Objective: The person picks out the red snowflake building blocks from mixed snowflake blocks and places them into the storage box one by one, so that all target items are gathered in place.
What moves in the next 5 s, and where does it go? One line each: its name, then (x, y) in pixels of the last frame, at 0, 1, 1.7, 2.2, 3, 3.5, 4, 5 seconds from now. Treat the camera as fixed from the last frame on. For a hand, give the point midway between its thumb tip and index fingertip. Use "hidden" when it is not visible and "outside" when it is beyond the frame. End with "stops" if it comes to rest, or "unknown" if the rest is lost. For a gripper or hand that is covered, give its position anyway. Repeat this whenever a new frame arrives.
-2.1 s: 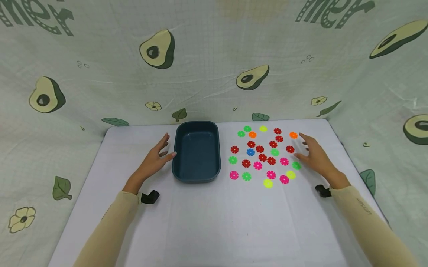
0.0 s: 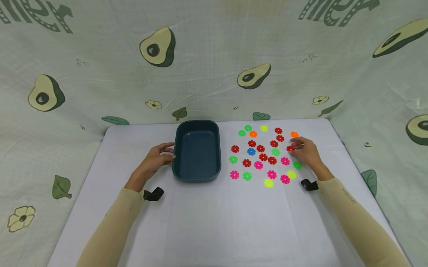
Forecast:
red snowflake block: (291, 148) (289, 152) (270, 146) (251, 145) (226, 144) (212, 142) (200, 140) (189, 140)
right hand: (295, 146) (292, 151) (271, 145) (254, 145) (228, 144) (213, 142) (200, 139) (189, 140)

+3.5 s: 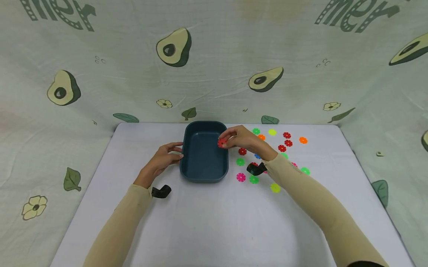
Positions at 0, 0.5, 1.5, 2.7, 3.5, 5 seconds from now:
red snowflake block: (221, 143) (209, 140) (198, 139) stops
right hand: (223, 143) (209, 140) (198, 140) (196, 141) (197, 137) (255, 140)

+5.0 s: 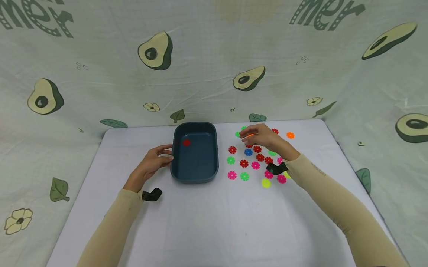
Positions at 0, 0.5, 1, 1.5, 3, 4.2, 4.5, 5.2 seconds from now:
red snowflake block: (269, 160) (269, 160) (269, 160) (269, 160) (269, 160) (246, 149) (238, 148) (217, 146)
right hand: (243, 139) (264, 150) (272, 157) (273, 160) (271, 162) (248, 149) (240, 148) (218, 146)

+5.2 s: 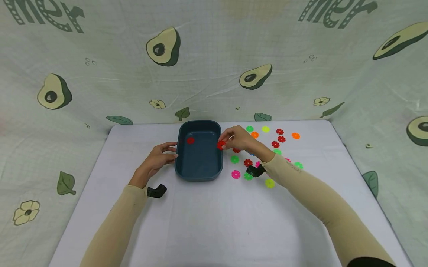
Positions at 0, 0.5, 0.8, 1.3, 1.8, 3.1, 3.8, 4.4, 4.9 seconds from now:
red snowflake block: (221, 145) (207, 144) (200, 144) (193, 144) (191, 145) stops
right hand: (222, 145) (208, 144) (200, 144) (194, 145) (190, 145) (190, 148) (190, 144) (191, 147) (213, 148)

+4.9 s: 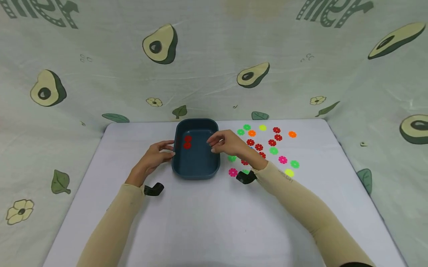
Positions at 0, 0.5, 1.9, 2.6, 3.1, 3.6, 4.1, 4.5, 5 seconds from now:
right hand: (211, 147) (241, 147) (268, 154) (266, 155) stops

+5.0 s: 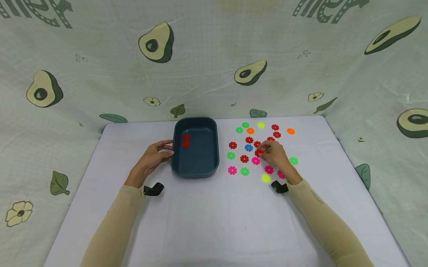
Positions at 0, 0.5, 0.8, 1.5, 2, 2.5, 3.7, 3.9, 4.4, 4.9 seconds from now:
red snowflake block: (259, 153) (257, 153) (256, 153) (248, 153) (241, 151) (233, 150) (204, 146) (199, 145) (191, 145) (187, 144)
right hand: (262, 153) (261, 153) (258, 152) (251, 151) (245, 150) (235, 149) (205, 144) (201, 144) (191, 144) (187, 144)

